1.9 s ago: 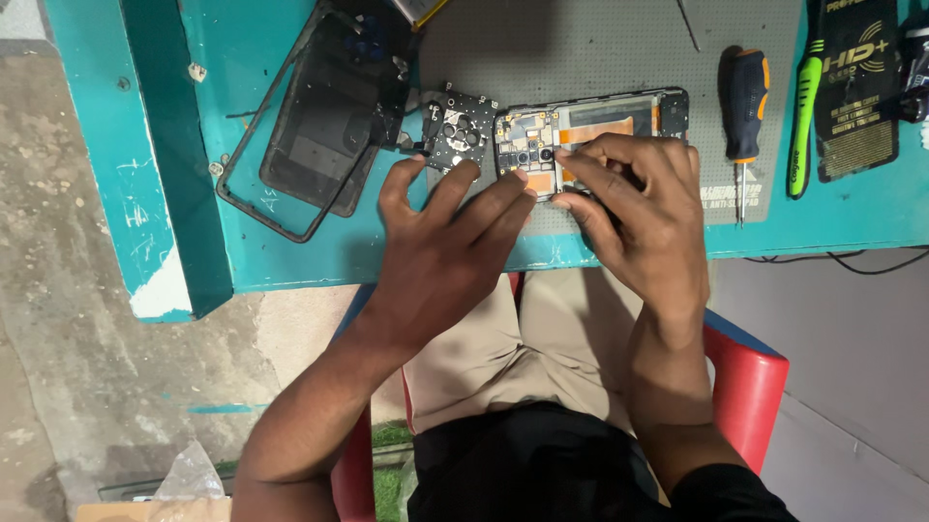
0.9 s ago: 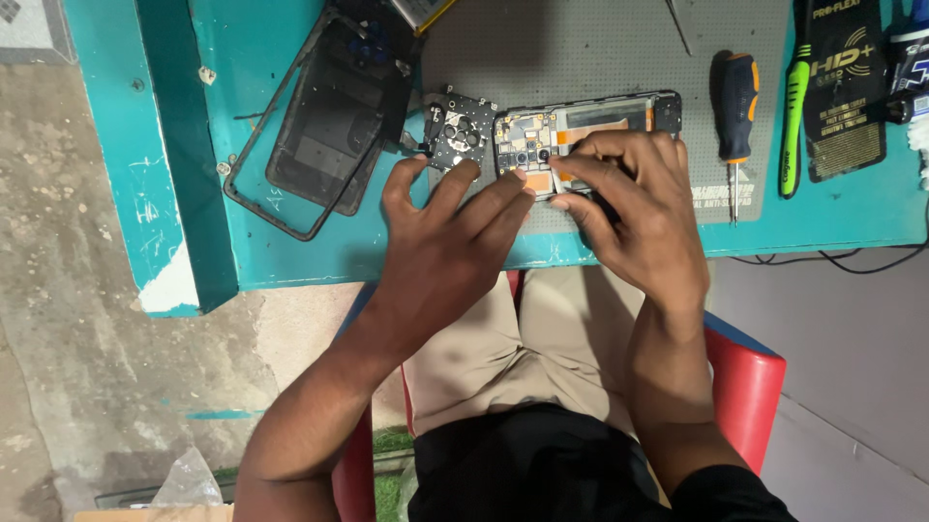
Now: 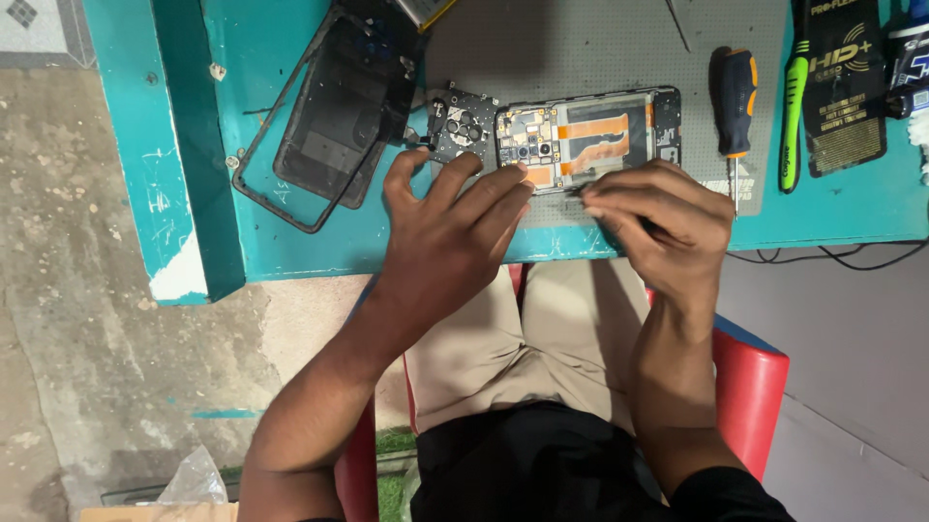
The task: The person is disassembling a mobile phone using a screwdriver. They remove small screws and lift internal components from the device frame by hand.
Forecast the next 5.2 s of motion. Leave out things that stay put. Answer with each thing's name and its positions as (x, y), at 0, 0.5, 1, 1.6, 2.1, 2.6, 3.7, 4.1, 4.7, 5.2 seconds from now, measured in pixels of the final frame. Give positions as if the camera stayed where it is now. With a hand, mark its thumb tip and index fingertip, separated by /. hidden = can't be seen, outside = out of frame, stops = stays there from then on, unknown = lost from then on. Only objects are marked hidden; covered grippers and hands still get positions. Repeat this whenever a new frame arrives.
small thin silver-white strip: (575, 190) (547, 198) (543, 193) (539, 190) (546, 189) stops
right hand: (585, 203)/(592, 187) (568, 205)/(567, 189) (561, 194)/(567, 183) (560, 193)/(559, 181) (556, 194)/(569, 179) (566, 194)/(583, 174) (561, 197)/(573, 177) (561, 196)/(571, 178) (562, 197)/(576, 178) (556, 203)/(574, 171)

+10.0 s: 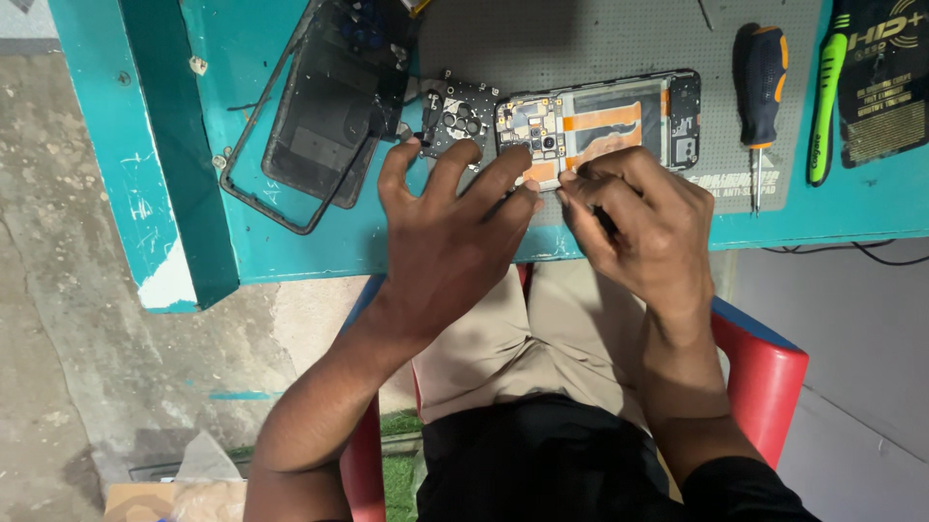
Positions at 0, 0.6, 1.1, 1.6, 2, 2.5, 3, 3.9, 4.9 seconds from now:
small thin silver-white strip: (550, 184) (548, 186) (547, 187) (552, 189) (553, 190) (553, 187) (557, 182) (533, 227) (534, 214)
left hand: (529, 199)/(520, 193) (517, 204)/(528, 186) (520, 199)/(520, 181) (498, 202)/(513, 182) (497, 203)/(512, 181) (495, 207)/(518, 185) (498, 205)/(515, 182) (463, 201)/(488, 189) (399, 142)/(335, 85)
right hand: (568, 190)/(580, 186) (561, 192)/(565, 176) (558, 186)/(561, 179) (562, 189)/(568, 171) (558, 190)/(565, 169) (557, 186)/(561, 167) (558, 190)/(579, 160) (550, 231)/(554, 218) (548, 226)/(556, 208)

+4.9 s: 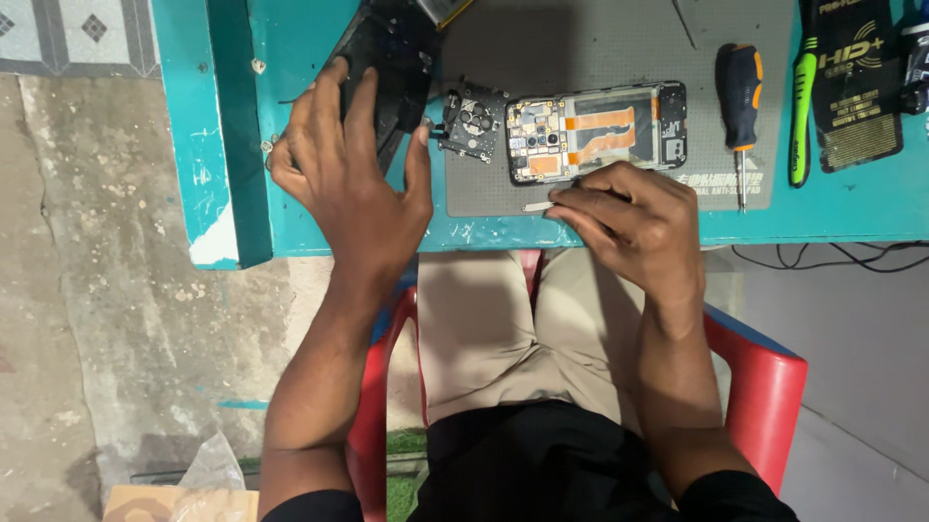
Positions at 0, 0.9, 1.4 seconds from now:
right hand: (551, 212)/(558, 192) (761, 194)/(725, 201) (732, 180)/(711, 187)

